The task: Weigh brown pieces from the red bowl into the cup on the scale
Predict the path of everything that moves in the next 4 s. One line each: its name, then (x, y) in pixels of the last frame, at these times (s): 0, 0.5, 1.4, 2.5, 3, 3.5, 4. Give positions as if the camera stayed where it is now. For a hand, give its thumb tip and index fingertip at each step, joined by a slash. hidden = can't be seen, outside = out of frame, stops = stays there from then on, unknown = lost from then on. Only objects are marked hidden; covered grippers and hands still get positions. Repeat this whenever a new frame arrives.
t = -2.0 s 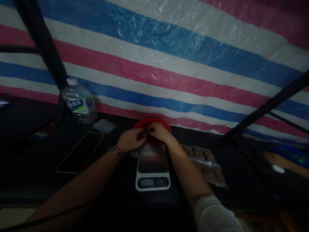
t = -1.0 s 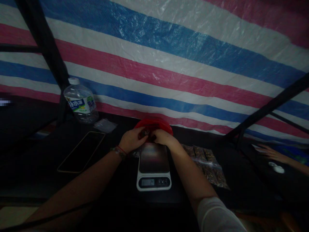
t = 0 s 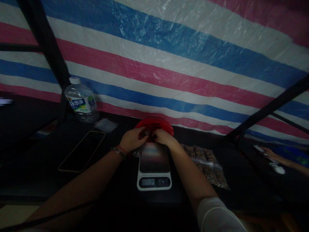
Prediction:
small clear cup with brown pieces: (145, 133) (146, 134) (147, 135) (142, 128) (143, 129) stops
left hand: (147, 136)/(147, 129) (148, 137)/(147, 129) (149, 139)/(150, 133) (144, 131)/(142, 123) (144, 132)/(143, 124) stops
right hand: (155, 139)/(151, 140) (155, 140)/(151, 140) (150, 132)/(147, 133) unknown

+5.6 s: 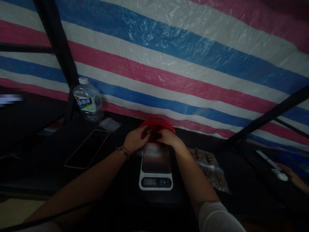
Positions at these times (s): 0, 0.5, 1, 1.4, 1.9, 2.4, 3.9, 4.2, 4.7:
small clear cup with brown pieces: (147, 131) (148, 132) (149, 133) (149, 133) (148, 133) (152, 136) (157, 156) stops
small clear plastic cup: (140, 153) (140, 153) (140, 153) (140, 153) (140, 153) (140, 153) hidden hidden (138, 139)
left hand: (149, 135)/(148, 126) (150, 135)/(149, 127) (150, 136)/(149, 127) (150, 136)/(150, 128) (150, 136)/(150, 128) (152, 140)/(153, 132) (154, 159)/(157, 148) (142, 155)/(145, 144) (142, 146)/(143, 137)
right hand: (158, 139)/(156, 137) (161, 142)/(160, 141) (159, 141)/(156, 140) (159, 142)/(155, 141) (158, 141)/(156, 141) (158, 134)/(155, 133) (165, 127)/(159, 126) (168, 130)/(159, 130) (157, 135)/(149, 133)

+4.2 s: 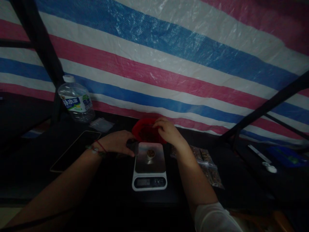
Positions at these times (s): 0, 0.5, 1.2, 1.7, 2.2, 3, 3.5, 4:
small clear cup with brown pieces: (151, 155) (151, 155) (151, 155) (151, 155) (155, 147) (159, 132) (157, 133) (152, 149)
small clear plastic cup: hidden (130, 139) (136, 136) (141, 134) (138, 137) (138, 137) (135, 136) (135, 134)
left hand: (135, 155)/(138, 143) (134, 146)/(136, 137) (147, 139)/(148, 132) (145, 137)/(145, 129) (140, 139)/(141, 137) (138, 137)/(139, 137) (138, 139)/(138, 139) (141, 140)/(139, 135)
right hand: (161, 128)/(152, 129) (150, 134)/(142, 133) (144, 136)/(142, 142) (148, 133)/(144, 130) (152, 152)/(150, 144) (158, 135)/(157, 128) (156, 135)/(156, 128) (151, 154)/(151, 144)

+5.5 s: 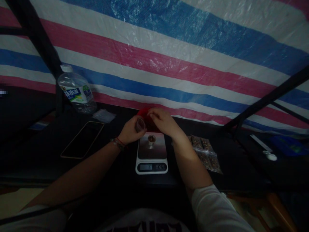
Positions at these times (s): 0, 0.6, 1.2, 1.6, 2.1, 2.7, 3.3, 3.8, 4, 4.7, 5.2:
left hand: (146, 129)/(144, 121) (143, 126)/(140, 121) (141, 125)/(140, 120) (141, 125)/(139, 121) (141, 125)/(139, 121) (141, 125)/(139, 121) (142, 126)/(140, 122) (145, 131)/(144, 124) (146, 133)/(147, 124) (143, 127)/(141, 121) (138, 127)/(139, 125)
right hand: (152, 116)/(145, 118) (165, 127)/(157, 128) (161, 126)/(157, 127) (157, 142)/(150, 130) (153, 140)/(149, 138) (154, 140)/(148, 137) (153, 130)/(149, 125) (143, 126)/(142, 129) (143, 129)/(141, 130) (159, 114)/(152, 113) (160, 126)/(156, 127)

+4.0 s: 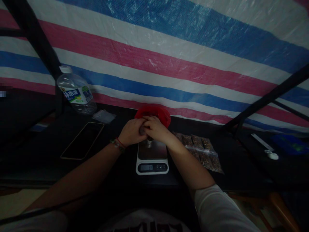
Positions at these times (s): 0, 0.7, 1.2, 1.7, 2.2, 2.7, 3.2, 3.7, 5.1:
small clear plastic cup: (142, 130) (137, 123) (136, 124) (136, 124) (136, 124) (136, 124) (136, 124) (135, 124) (138, 125)
left hand: (146, 133)/(147, 124) (143, 127)/(141, 121) (138, 127)/(139, 125) (137, 126)/(139, 125) (138, 127)/(139, 125) (137, 126)/(139, 125) (137, 126)/(139, 125) (137, 127)/(139, 125) (138, 128)/(140, 127)
right hand: (143, 129)/(141, 131) (159, 114)/(152, 113) (161, 126)/(156, 127) (148, 121)/(145, 120) (146, 121)/(143, 120) (143, 124)/(141, 123) (147, 121)/(143, 121) (151, 137)/(148, 139) (152, 129)/(149, 129)

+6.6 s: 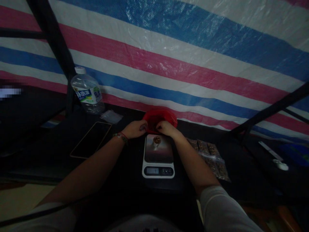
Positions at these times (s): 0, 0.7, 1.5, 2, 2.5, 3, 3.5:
right hand: (159, 130)/(155, 131) (153, 132)/(151, 130) (159, 132)/(157, 132) (157, 133)/(154, 133) (156, 132)/(153, 133) (159, 129)/(156, 130) (158, 141)/(155, 142)

